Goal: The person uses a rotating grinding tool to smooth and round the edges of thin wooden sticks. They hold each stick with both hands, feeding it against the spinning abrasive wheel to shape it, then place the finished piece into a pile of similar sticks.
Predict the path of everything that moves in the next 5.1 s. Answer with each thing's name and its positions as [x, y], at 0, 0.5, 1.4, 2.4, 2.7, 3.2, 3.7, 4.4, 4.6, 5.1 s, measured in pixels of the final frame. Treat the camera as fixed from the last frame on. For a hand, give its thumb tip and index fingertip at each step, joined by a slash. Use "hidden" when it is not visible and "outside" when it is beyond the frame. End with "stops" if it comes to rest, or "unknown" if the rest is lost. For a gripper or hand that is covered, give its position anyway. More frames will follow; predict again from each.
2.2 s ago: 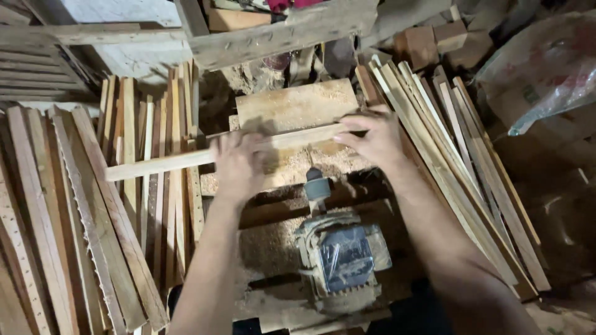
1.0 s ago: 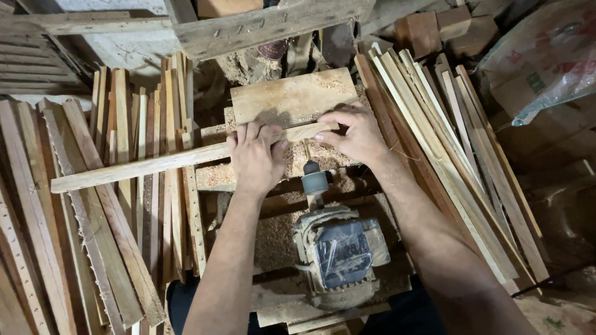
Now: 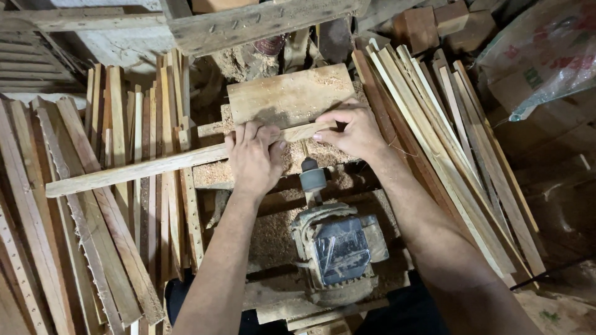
pale tan wooden stick: [193, 158] [193, 159] [179, 160] [173, 155] [167, 157] [167, 160] [166, 161] [182, 153] [170, 170] [168, 234]
left hand: [282, 147]/[275, 135] [283, 148]/[276, 136] [282, 145]/[276, 133] [277, 141]/[271, 129] [285, 145]/[279, 131] [283, 145]/[277, 133] [283, 147]/[278, 136] [226, 149]/[218, 144] [203, 170]/[198, 160] [168, 197]/[164, 200]
right hand: [317, 139]/[320, 122] [317, 139]/[319, 123] [317, 136]/[319, 122] [317, 137]/[315, 123] [312, 137]/[311, 124] [311, 140]/[311, 126] [314, 141]/[313, 128] [320, 131]/[321, 114] [322, 133]/[320, 111] [186, 279]/[184, 257]

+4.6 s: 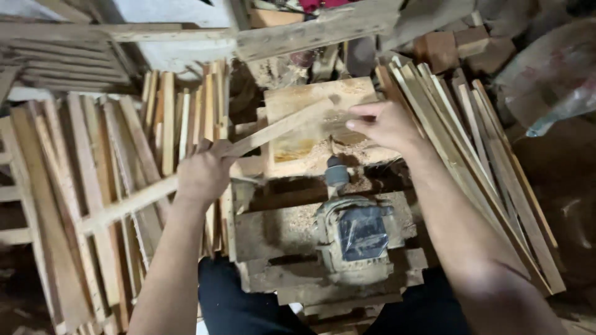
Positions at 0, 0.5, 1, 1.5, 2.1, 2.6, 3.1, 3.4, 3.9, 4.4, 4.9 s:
pale tan wooden stick: [212, 160] [209, 213] [139, 208] [120, 200] stops
pinkish-white wooden stick: hidden hidden hidden hidden hidden hidden [483, 169] [486, 169] [495, 167] [417, 127] [424, 64]
left hand: [238, 163]/[234, 154] [210, 182]/[205, 186] [129, 202]/[134, 192] [146, 199]/[143, 198] [325, 130]/[322, 117] [462, 166]/[456, 149] [483, 193]/[486, 169] [491, 185]/[490, 166] [495, 182]/[494, 160] [395, 134]/[400, 104] [347, 116]/[342, 102]
right hand: [347, 133]/[347, 114] [227, 246]/[225, 229] [162, 238]/[152, 239] [166, 221]/[147, 211] [331, 167]/[319, 129] [454, 155]/[452, 149] [477, 163]/[480, 161] [485, 164]/[486, 165] [486, 162]/[495, 166] [434, 149]/[442, 129] [390, 80]/[402, 63]

